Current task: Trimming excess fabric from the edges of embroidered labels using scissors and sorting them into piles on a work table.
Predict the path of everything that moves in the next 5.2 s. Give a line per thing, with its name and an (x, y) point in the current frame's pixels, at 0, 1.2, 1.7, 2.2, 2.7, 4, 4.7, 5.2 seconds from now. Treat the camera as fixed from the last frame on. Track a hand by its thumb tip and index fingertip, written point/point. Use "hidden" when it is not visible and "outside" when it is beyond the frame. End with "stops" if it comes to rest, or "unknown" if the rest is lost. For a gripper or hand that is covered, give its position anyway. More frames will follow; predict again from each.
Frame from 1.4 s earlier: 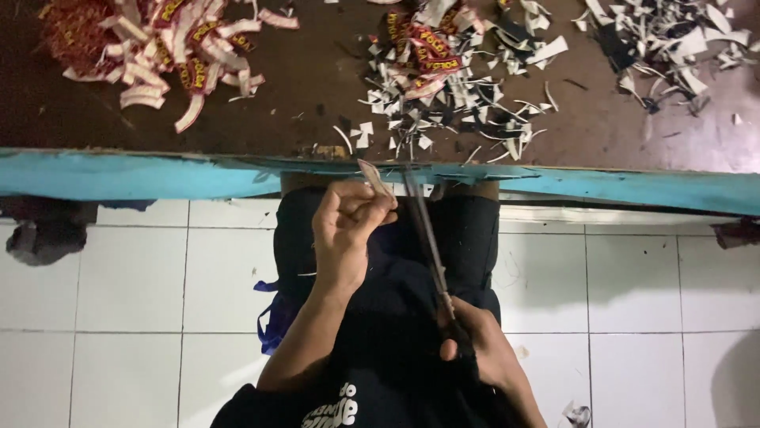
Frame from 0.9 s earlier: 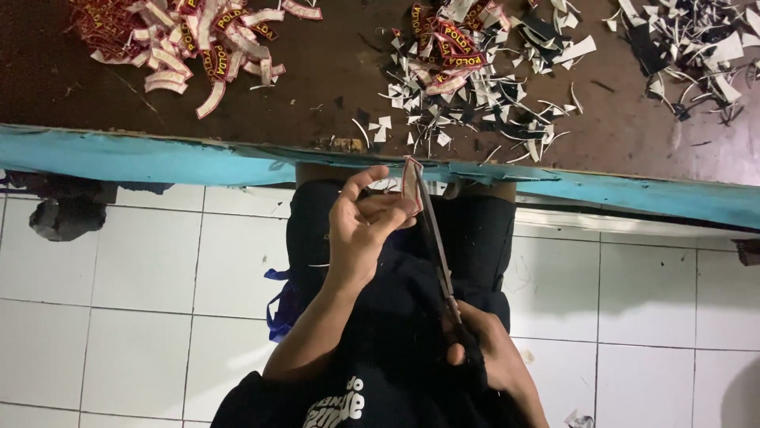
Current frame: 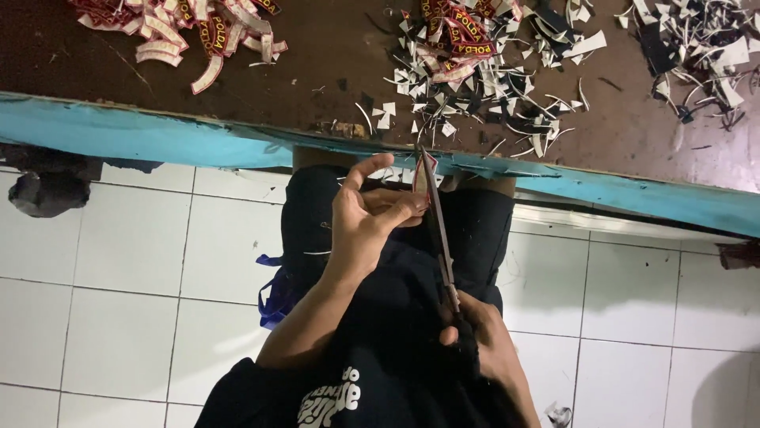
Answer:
large dark tailor's scissors: (445, 267) (448, 259) (452, 259) (451, 256) (450, 250) (456, 247) (444, 253) (518, 174)
curved red-edged embroidered label: (422, 181) (431, 191) (437, 202) (435, 202) (436, 205) (413, 173) (397, 186) (441, 208)
left hand: (415, 202)/(397, 163) (429, 211)/(424, 186) (431, 207)/(439, 193) (432, 207)/(438, 206) (432, 207)/(439, 202) (399, 182)/(396, 171) (399, 190)/(397, 179) (435, 205)/(437, 197)
right hand: (442, 328)/(456, 330) (437, 323)/(450, 320) (447, 327)/(458, 321) (442, 322)/(455, 320) (438, 312)/(456, 313) (440, 318)/(437, 308) (432, 321)/(434, 316) (429, 243)/(454, 241)

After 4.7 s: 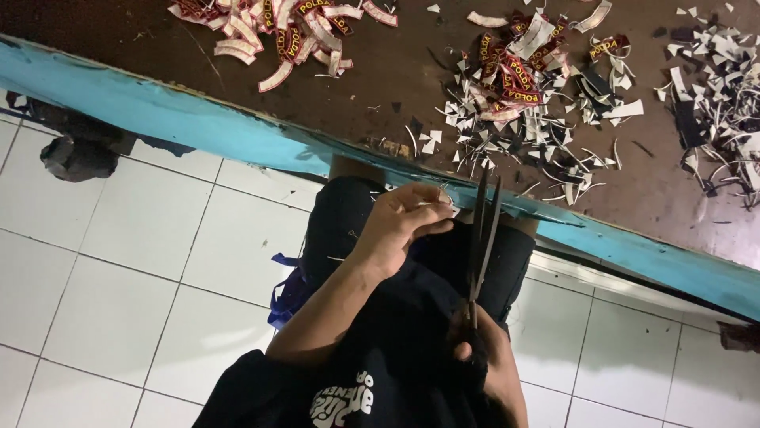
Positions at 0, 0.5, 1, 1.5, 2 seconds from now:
large dark tailor's scissors: (476, 278) (564, 214) (592, 231) (586, 227) (547, 220)
curved red-edged embroidered label: (444, 207) (484, 234) (474, 242) (464, 240) (448, 196)
left hand: (446, 211)/(445, 200) (478, 231)/(480, 224) (408, 177)/(395, 152) (458, 204)/(472, 219) (453, 218)/(459, 211)
right hand: (461, 341)/(454, 339) (469, 265)/(491, 268) (467, 263)/(498, 271) (460, 266)/(490, 270) (506, 312)/(490, 297)

